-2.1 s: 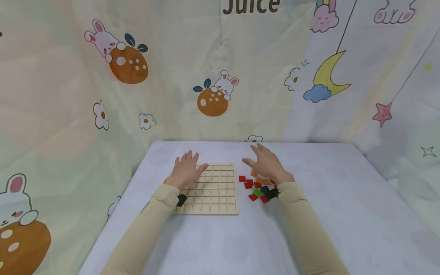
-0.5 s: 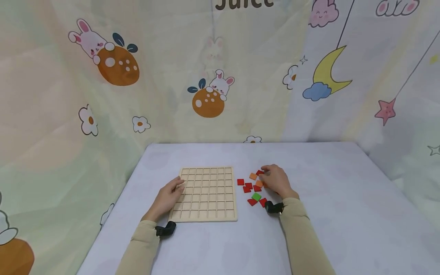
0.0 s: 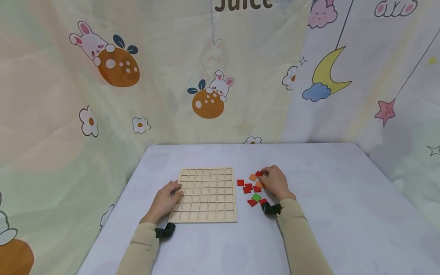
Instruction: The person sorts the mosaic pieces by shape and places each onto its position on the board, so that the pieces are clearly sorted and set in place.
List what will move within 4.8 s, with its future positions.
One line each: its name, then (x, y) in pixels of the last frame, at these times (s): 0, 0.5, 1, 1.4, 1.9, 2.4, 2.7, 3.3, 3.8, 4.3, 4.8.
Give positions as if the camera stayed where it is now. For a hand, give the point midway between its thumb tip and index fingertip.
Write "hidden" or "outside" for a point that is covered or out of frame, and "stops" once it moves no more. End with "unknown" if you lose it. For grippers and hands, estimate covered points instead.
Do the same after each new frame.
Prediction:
red square tile: (259, 174) (258, 173) (249, 175) (243, 177) (235, 179) (232, 182) stops
left hand: (182, 189) (185, 192) (185, 196) stops
right hand: (262, 176) (262, 174) (251, 176) (245, 177) (237, 181) (234, 183) (234, 182) (232, 185) (232, 185) (235, 182) (241, 183)

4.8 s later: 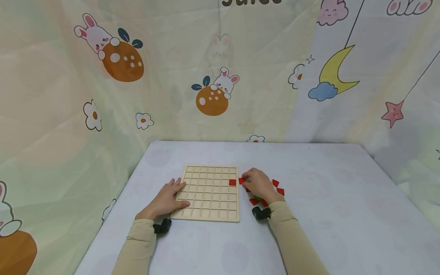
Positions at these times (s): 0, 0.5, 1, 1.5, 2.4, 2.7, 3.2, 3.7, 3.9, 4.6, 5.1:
red square tile: (242, 181) (242, 181) (243, 179) (241, 178) (234, 181) (230, 182) (229, 179) (227, 180) stops
right hand: (244, 182) (244, 182) (244, 181) (242, 179) (234, 182) (230, 183) (228, 180) stops

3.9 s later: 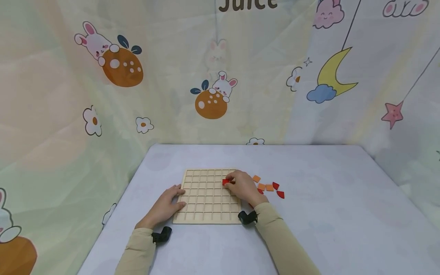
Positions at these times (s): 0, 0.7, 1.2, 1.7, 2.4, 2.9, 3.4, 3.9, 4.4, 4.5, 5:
orange square tile: (256, 179) (256, 179) (256, 179) (256, 179) (256, 179) (256, 179) (255, 179) (255, 179) (255, 177) (254, 177) (243, 176)
right hand: (226, 183) (226, 185) (226, 185) (230, 181) (252, 173) (261, 175) (260, 179) (258, 181) (258, 179) (257, 178) (244, 177)

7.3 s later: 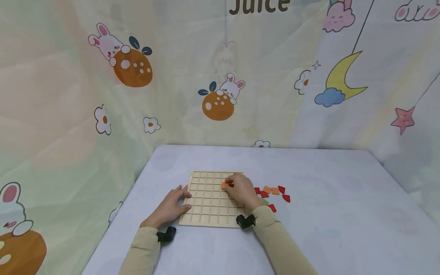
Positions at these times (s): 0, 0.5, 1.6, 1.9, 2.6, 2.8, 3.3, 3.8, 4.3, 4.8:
right hand: (225, 185) (225, 187) (227, 185) (236, 180) (255, 180) (260, 180) (270, 185) (270, 190) stops

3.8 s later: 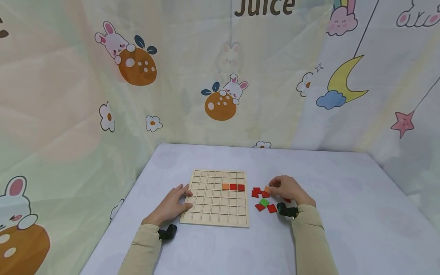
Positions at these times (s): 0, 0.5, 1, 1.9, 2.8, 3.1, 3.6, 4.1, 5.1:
orange square tile: (268, 189) (266, 187) (266, 187) (260, 183) (253, 181) (248, 180) (239, 183) (232, 185) (220, 186)
right hand: (271, 190) (271, 190) (270, 189) (262, 185) (255, 183) (250, 182) (240, 184) (233, 186) (221, 187)

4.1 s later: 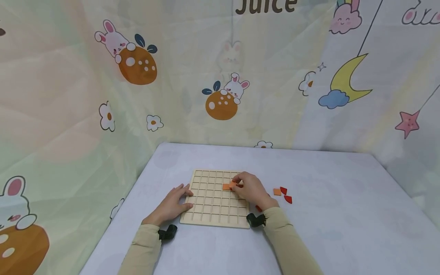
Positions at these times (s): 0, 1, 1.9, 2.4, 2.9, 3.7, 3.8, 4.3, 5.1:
orange square tile: (232, 185) (221, 187) stops
right hand: (233, 186) (222, 187) (219, 187) (219, 187) (219, 187) (226, 180) (228, 180) (242, 182) (261, 183)

